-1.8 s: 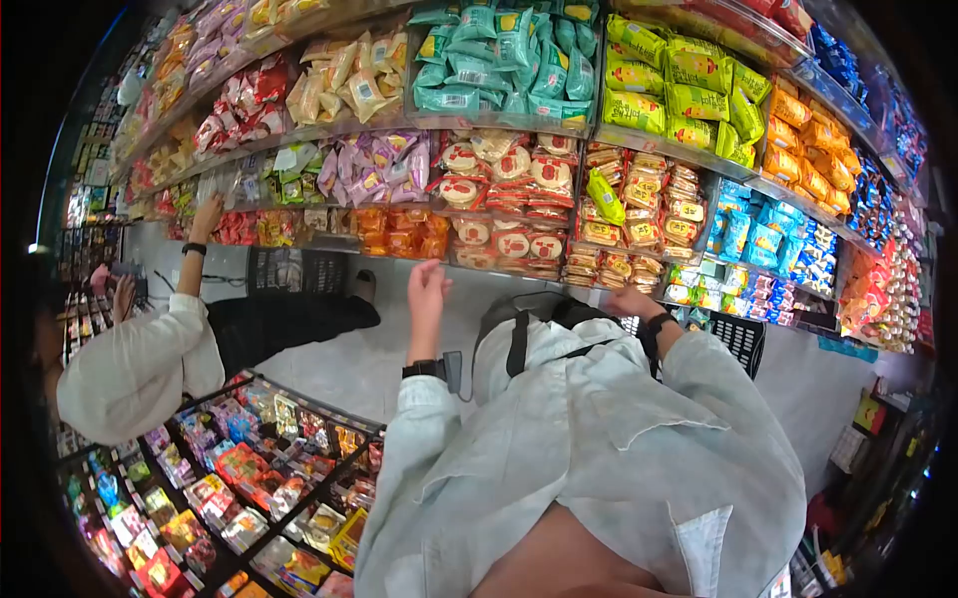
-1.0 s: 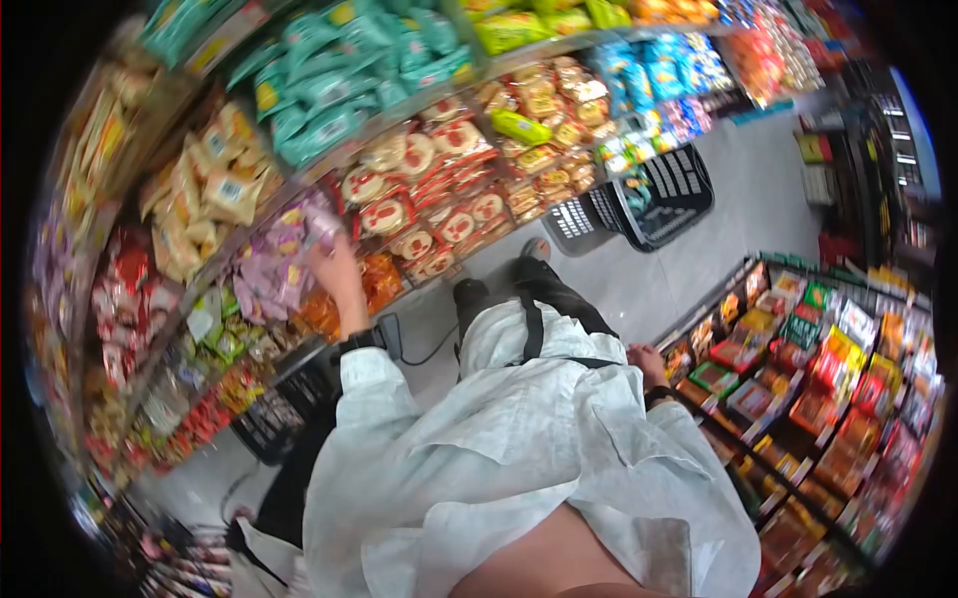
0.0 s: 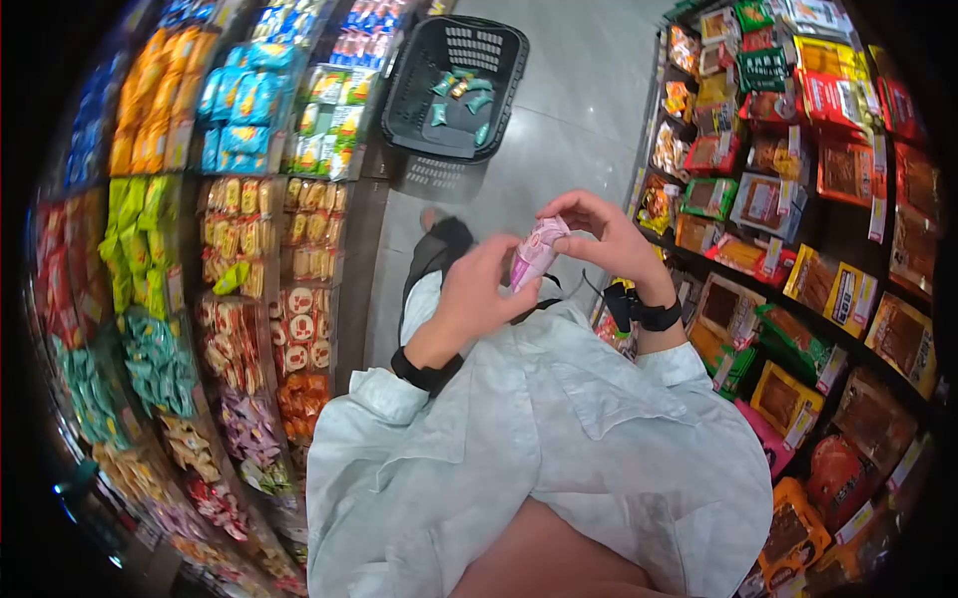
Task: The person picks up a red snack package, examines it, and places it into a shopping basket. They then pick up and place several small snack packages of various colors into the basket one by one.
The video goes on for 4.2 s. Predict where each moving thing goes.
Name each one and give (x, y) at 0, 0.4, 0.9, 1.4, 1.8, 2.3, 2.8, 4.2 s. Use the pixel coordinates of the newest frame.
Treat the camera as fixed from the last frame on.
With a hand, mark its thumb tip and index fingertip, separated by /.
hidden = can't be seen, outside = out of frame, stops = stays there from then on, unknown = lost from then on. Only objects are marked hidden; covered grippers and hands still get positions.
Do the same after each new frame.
pink-purple snack packet: (536, 251) (540, 119) (477, 18) outside (480, 92) stops
left hand: (533, 284)/(521, 248) (530, 106)/(528, 92) (453, 3)/(454, 8) (451, 0)/(432, 11) (503, 30)/(490, 32) (518, 171)/(501, 167) (523, 315)/(508, 313) (268, 335)/(264, 330)
right hand: (556, 247)/(545, 213) (559, 138)/(563, 137) (497, 12)/(506, 21) outside outside (502, 105)/(490, 101) (519, 313)/(501, 307) (300, 418)/(309, 400)

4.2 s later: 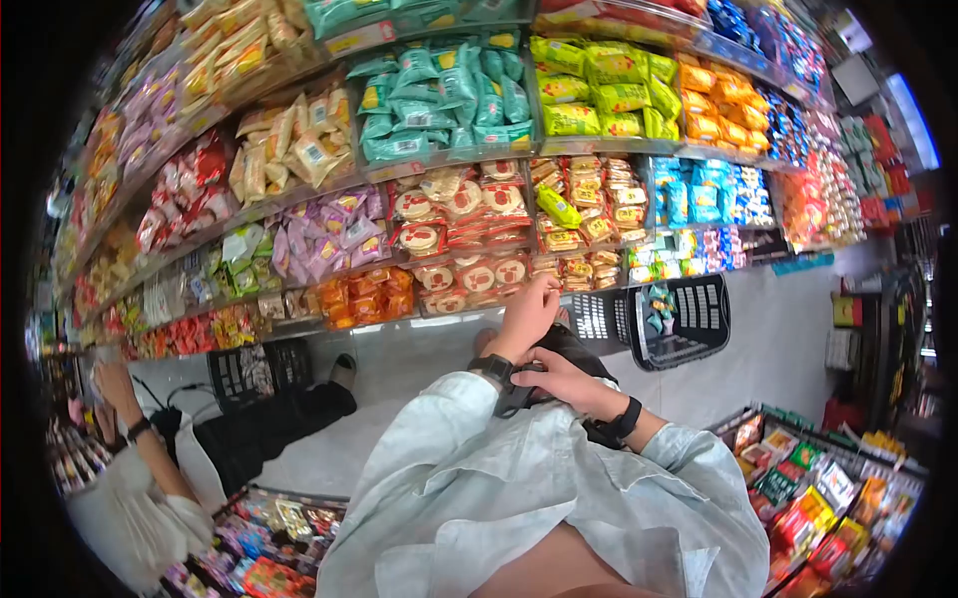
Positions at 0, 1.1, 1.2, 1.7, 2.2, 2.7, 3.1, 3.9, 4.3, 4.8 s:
teal snack packet: hidden hidden hidden (435, 114) (519, 204) (577, 430) (607, 448) (689, 325) stops
left hand: (555, 292)/(554, 283) (496, 286)/(497, 281) (465, 250)/(463, 245) (477, 94)/(436, 66) (527, 206)/(524, 162) (623, 462)/(650, 450) (687, 480)/(693, 472) (730, 332)/(725, 323) (714, 375)/(711, 371) (663, 451)/(661, 447)
right hand: (513, 378)/(514, 369) (622, 320)/(617, 315) (645, 307)/(641, 305) (684, 362)/(683, 360) (648, 388)/(650, 382) (651, 449)/(648, 436) (674, 496)/(676, 482) (760, 382)/(756, 376) (758, 376)/(757, 375) (726, 420)/(725, 419)

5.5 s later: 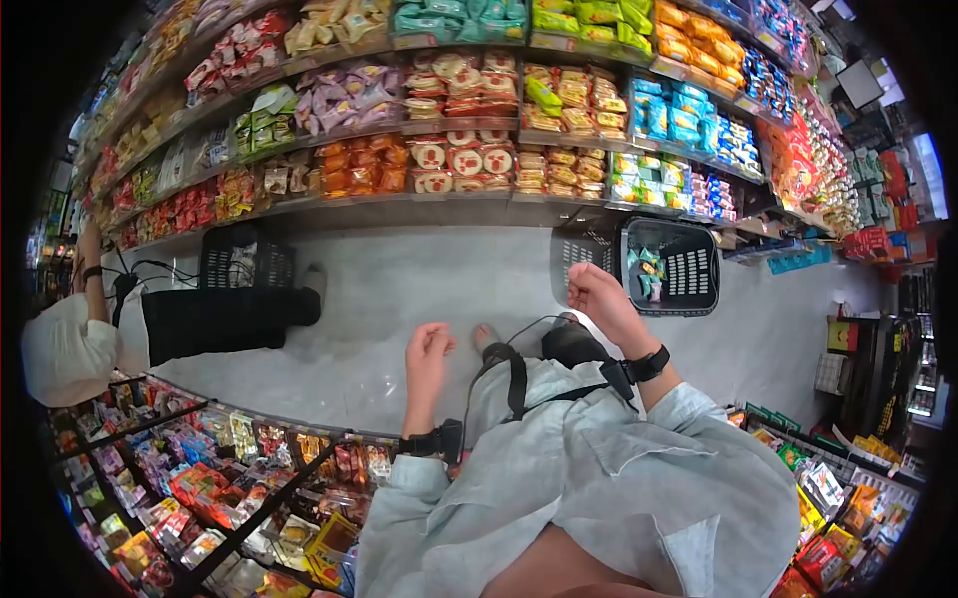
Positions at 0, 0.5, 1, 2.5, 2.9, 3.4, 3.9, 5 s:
teal snack packet: hidden hidden hidden (473, 173) (567, 246) (692, 314) (738, 246) hidden
left hand: (442, 330)/(447, 326) (430, 296)/(434, 295) (427, 173)/(429, 176) (457, 164)/(464, 166) (556, 227)/(558, 226) (681, 314)/(679, 295) (725, 271)/(724, 274) (643, 290)/(639, 290)
right hand: (576, 276)/(573, 276) (496, 191)/(492, 196) (464, 8)/(464, 7) (494, 189)/(503, 182) (596, 262)/(592, 254) (707, 342)/(702, 334) (746, 316)/(742, 313) (682, 291)/(677, 288)

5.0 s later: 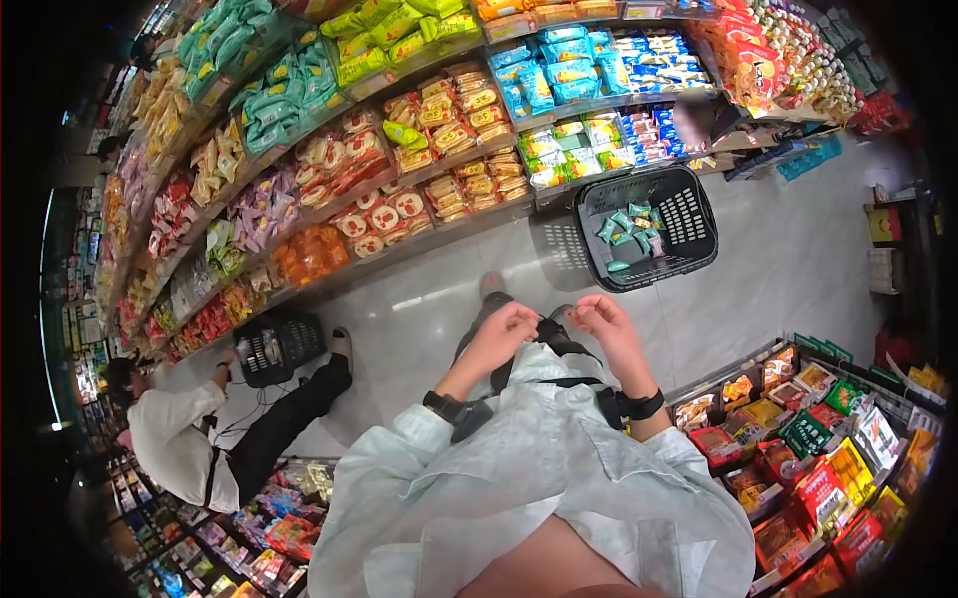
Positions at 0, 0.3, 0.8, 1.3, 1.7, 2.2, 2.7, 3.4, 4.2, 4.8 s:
teal snack packet: hidden hidden hidden (267, 102) (276, 90) (262, 159) (287, 277) (371, 342) (619, 417) (734, 318)
left hand: (533, 323)/(535, 320) (510, 322)/(512, 316) (352, 300)/(359, 296) (319, 285)/(327, 282) (315, 244)/(320, 241) (309, 215)/(293, 205) (315, 286)/(314, 265) (366, 349)/(372, 340) (620, 398)/(611, 402) (713, 309)/(733, 311)
right hand: (583, 310)/(578, 306) (545, 306)/(542, 301) (380, 264)/(383, 261) (306, 187)/(301, 167) (285, 128)/(282, 103) (290, 164)/(281, 157) (291, 261)/(291, 254) (392, 342)/(398, 341) (625, 438)/(612, 438) (728, 342)/(749, 327)

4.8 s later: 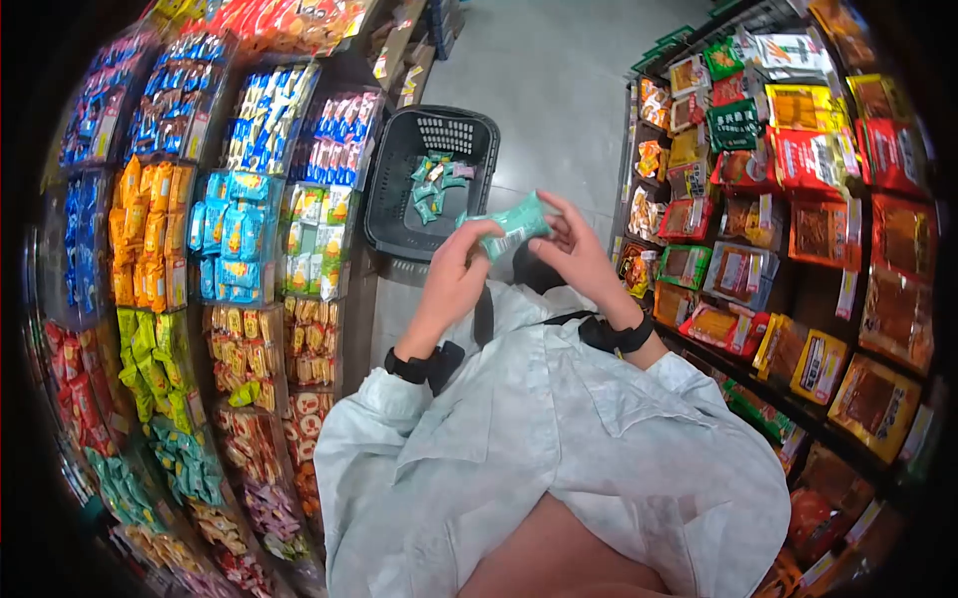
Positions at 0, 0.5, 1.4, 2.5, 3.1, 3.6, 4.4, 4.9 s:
teal snack packet: (509, 226) (439, 159) hidden hidden hidden hidden hidden hidden
teal snack packet: hidden hidden hidden hidden (203, 497) (183, 488) (371, 473) (498, 435)
left hand: (480, 255)/(496, 230) (466, 229)/(427, 199) (519, 339)/(514, 327) (380, 492)/(374, 491) (279, 477)/(282, 476) (186, 491)/(180, 488) (353, 503)/(350, 500) (473, 451)/(481, 436)
right hand: (533, 246)/(538, 201) (494, 156)/(484, 134) (486, 309)/(479, 305) (375, 497)/(371, 493) (286, 451)/(281, 443) (333, 464)/(331, 453) (396, 485)/(385, 462) (526, 454)/(530, 428)

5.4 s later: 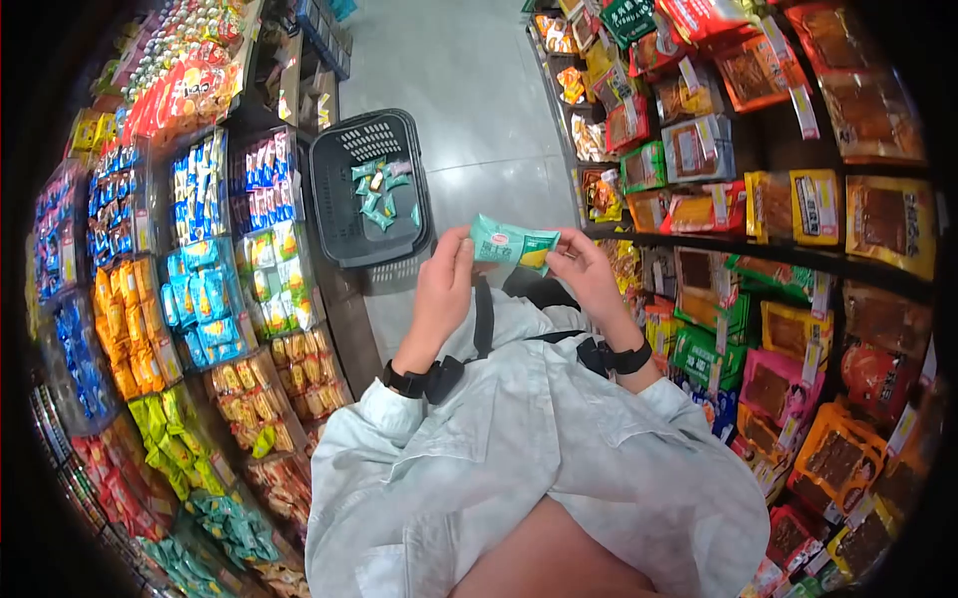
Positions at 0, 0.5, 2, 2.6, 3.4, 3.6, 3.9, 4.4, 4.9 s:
teal snack packet: (513, 244) (502, 165) (424, 192) (300, 249) hidden hidden hidden hidden hidden
left hand: (468, 243)/(477, 231) (479, 184)/(470, 175) (425, 212)/(387, 209) (340, 305)/(336, 303) (420, 367)/(413, 366) (419, 389)/(410, 385) (405, 465)/(398, 460) (392, 498)/(389, 492) (344, 519)/(343, 517)
right hand: (547, 257)/(543, 235) (532, 140)/(520, 141) (457, 157)/(452, 174) (342, 213)/(342, 217) (379, 325)/(382, 328) (386, 350)/(388, 353) (368, 420)/(370, 420) (358, 480)/(360, 477) (260, 541)/(259, 545)

